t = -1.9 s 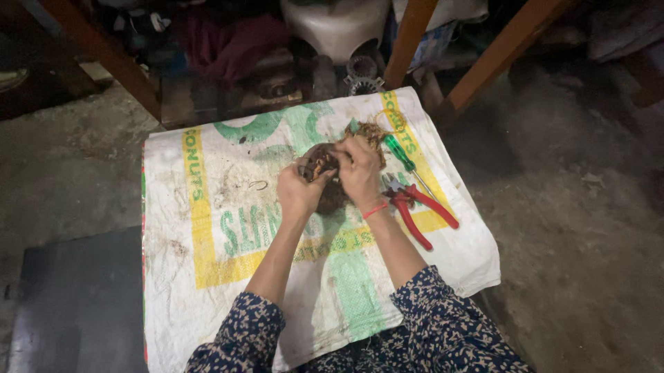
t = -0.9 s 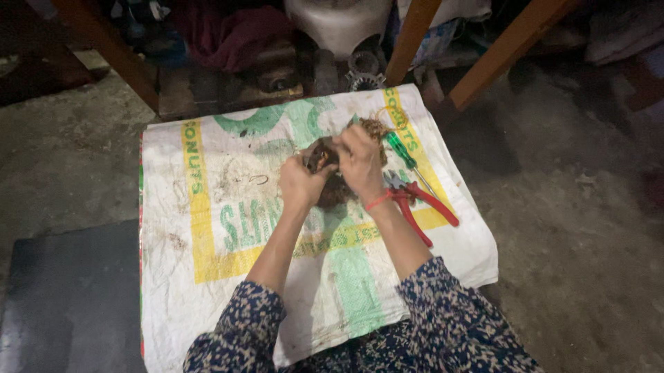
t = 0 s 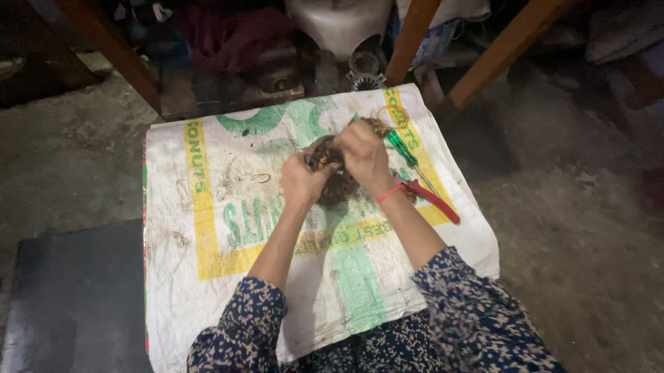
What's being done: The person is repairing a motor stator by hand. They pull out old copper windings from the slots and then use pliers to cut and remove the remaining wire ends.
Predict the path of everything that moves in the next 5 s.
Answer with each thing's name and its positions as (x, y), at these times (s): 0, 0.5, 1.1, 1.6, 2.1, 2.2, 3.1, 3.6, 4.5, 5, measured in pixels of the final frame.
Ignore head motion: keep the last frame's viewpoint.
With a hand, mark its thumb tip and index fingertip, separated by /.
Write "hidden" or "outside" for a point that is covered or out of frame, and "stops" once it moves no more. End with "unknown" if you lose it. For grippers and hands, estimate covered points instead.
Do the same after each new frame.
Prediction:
left hand: (336, 168)/(319, 157) (322, 162)/(310, 149) (333, 166)/(317, 154) (338, 165)/(319, 154) (338, 165)/(316, 153) (338, 164)/(319, 153) (334, 163)/(317, 149) (326, 181)/(311, 173) (336, 171)/(308, 154) (339, 164)/(317, 157)
right hand: (340, 147)/(336, 147) (332, 155)/(326, 151) (337, 146)/(336, 143) (342, 142)/(344, 140) (350, 139)/(357, 139) (345, 140)/(353, 141) (350, 142)/(356, 142) (366, 155)/(375, 155) (362, 157)/(371, 154) (347, 143)/(352, 142)

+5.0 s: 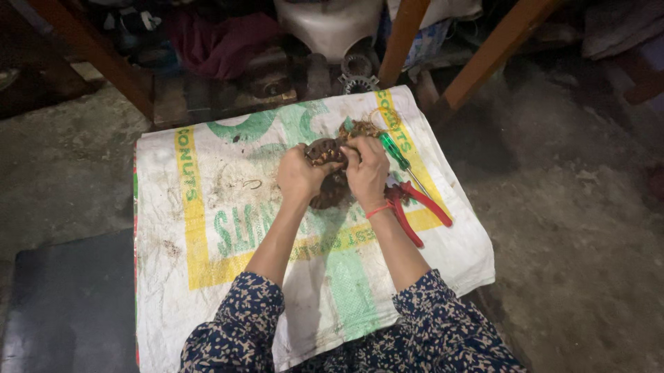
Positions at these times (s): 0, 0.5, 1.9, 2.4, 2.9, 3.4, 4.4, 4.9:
left hand: (336, 167)/(314, 160) (339, 166)/(316, 156) (344, 166)/(319, 154) (342, 163)/(316, 152) (313, 175)/(296, 169) (326, 174)/(314, 162) (341, 168)/(327, 154) (336, 169)/(321, 151)
right hand: (343, 146)/(349, 145) (346, 148)/(349, 147) (346, 144)/(352, 145) (362, 150)/(369, 151) (367, 154)/(376, 155) (364, 156)/(373, 155) (354, 148)/(361, 150) (349, 150)/(358, 155)

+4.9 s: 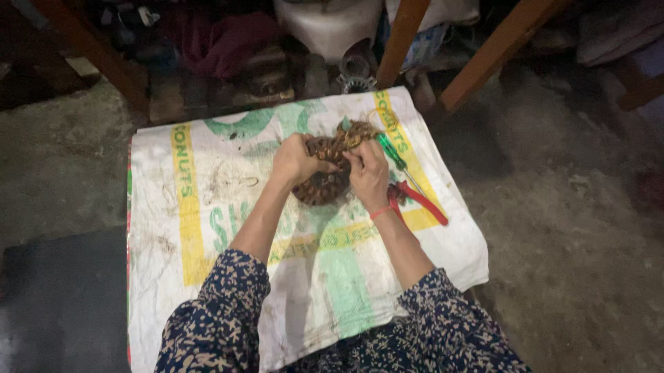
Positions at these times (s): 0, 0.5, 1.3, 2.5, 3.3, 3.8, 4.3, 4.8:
round motor stator with copper windings: (322, 171) (321, 171) (320, 171) (335, 188) (345, 187) (334, 184) (336, 181) (338, 179)
left hand: (332, 169)/(318, 151) (331, 170)/(318, 151) (334, 167)/(317, 149) (336, 190)/(336, 163) (351, 196)/(336, 163) (345, 181)/(339, 173) (345, 184)/(338, 177) (336, 196)/(331, 170)
right hand: (346, 151)/(355, 155) (345, 153)/(355, 156) (342, 147)/(350, 150) (350, 162)/(349, 151) (347, 149)/(348, 160) (326, 153)/(330, 147) (328, 160)/(320, 150) (389, 151)/(379, 150)

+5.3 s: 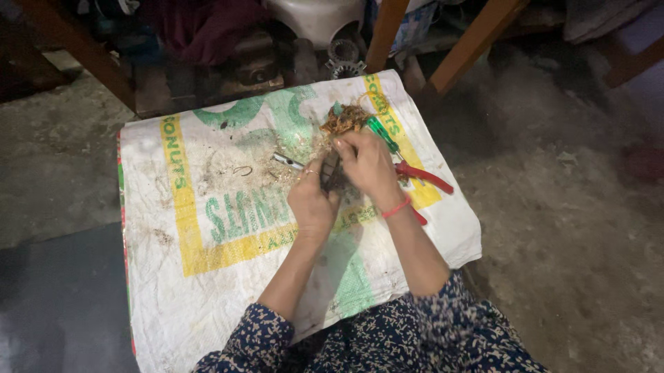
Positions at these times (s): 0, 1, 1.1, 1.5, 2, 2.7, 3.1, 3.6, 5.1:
round motor stator with copper windings: (330, 171) (286, 187) (289, 188) (310, 158) (322, 159) (327, 163) (323, 169) (330, 169) (319, 163)
flat dark scraper strip: (364, 158) (345, 169) (345, 169) (364, 172) (366, 167) hidden hidden hidden hidden
left hand: (330, 187)/(323, 153) (303, 178)/(266, 152) (307, 183)/(288, 160) (320, 166)/(301, 153) (330, 166)/(319, 142) (326, 176)/(322, 146) (324, 174)/(320, 155) (335, 176)/(329, 150) (324, 171)/(316, 146)
right hand: (339, 140)/(339, 137) (348, 173)/(348, 165) (349, 174)/(350, 167) (357, 168)/(359, 160) (362, 166)/(364, 151) (341, 146)/(337, 140) (340, 151)/(335, 140) (351, 154)/(345, 142) (352, 167)/(351, 163)

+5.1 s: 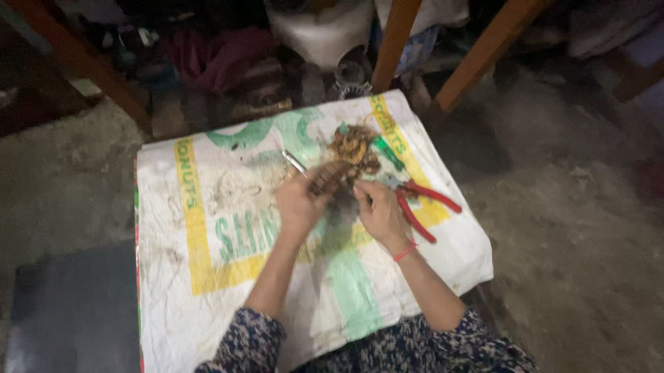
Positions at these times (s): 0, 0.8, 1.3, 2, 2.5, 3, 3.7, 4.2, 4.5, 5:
round motor stator with copper windings: (327, 180) (299, 178) (300, 177) (296, 182) (300, 179) (314, 175) (302, 175) (309, 179) (322, 181) (321, 171)
red-handled cutting pliers: (408, 193) (408, 193) (408, 193) (408, 193) (408, 193) (408, 193) (408, 193) (403, 197) (402, 198) (374, 174)
green-handled screwdriver: (398, 165) (398, 165) (398, 165) (398, 165) (393, 159) (391, 157) (355, 208) (349, 209) stops
flat dark scraper strip: hidden (364, 188) (362, 189) (357, 204) (368, 210) stops
left hand: (333, 188)/(324, 164) (238, 173)/(269, 157) (259, 169)/(276, 163) (253, 174)/(273, 177) (282, 178)/(289, 171) (288, 165)/(290, 168) (267, 167)/(285, 160) (279, 166)/(288, 156) (301, 166)/(296, 168) (301, 149)/(301, 156)
right hand: (360, 184)/(359, 180) (361, 194)/(370, 178) (350, 203)/(367, 174) (366, 208)/(359, 194) (393, 159)/(405, 145) (388, 162)/(396, 154) (358, 199)/(369, 188) (390, 219)/(405, 182) (400, 229)/(416, 187) (385, 205)/(389, 171)

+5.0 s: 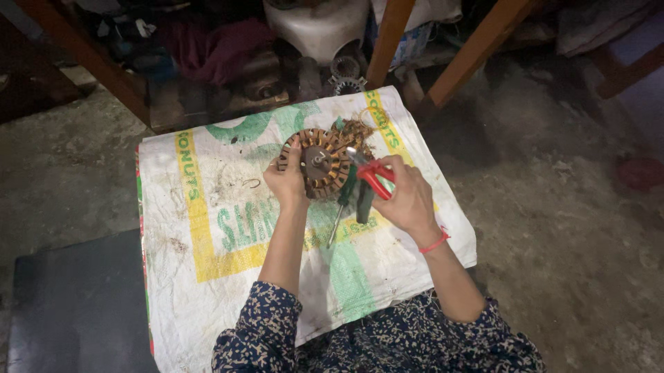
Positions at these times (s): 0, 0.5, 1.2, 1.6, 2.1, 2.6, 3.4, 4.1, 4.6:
round motor stator with copper windings: (315, 163) (318, 166) (312, 168) (307, 167) (301, 166) (304, 161) (312, 160) (309, 158) (302, 162)
red-handled cutting pliers: (370, 172) (388, 154) (373, 164) (373, 155) (356, 171) hidden hidden (354, 178) (344, 189)
left hand: (296, 142)/(296, 148) (302, 146)/(296, 152) (297, 146)/(294, 150) (290, 145)/(286, 154) (282, 144)/(284, 148) (288, 139)/(284, 150) (302, 132)/(297, 145) stops
right hand: (378, 196)/(383, 164) (387, 192)/(396, 154) (369, 197)/(376, 157) (371, 185)/(381, 145) (360, 196)/(366, 158) (374, 194)/(389, 152) (370, 207)/(375, 172) (368, 201)/(372, 164) (356, 212)/(347, 171)

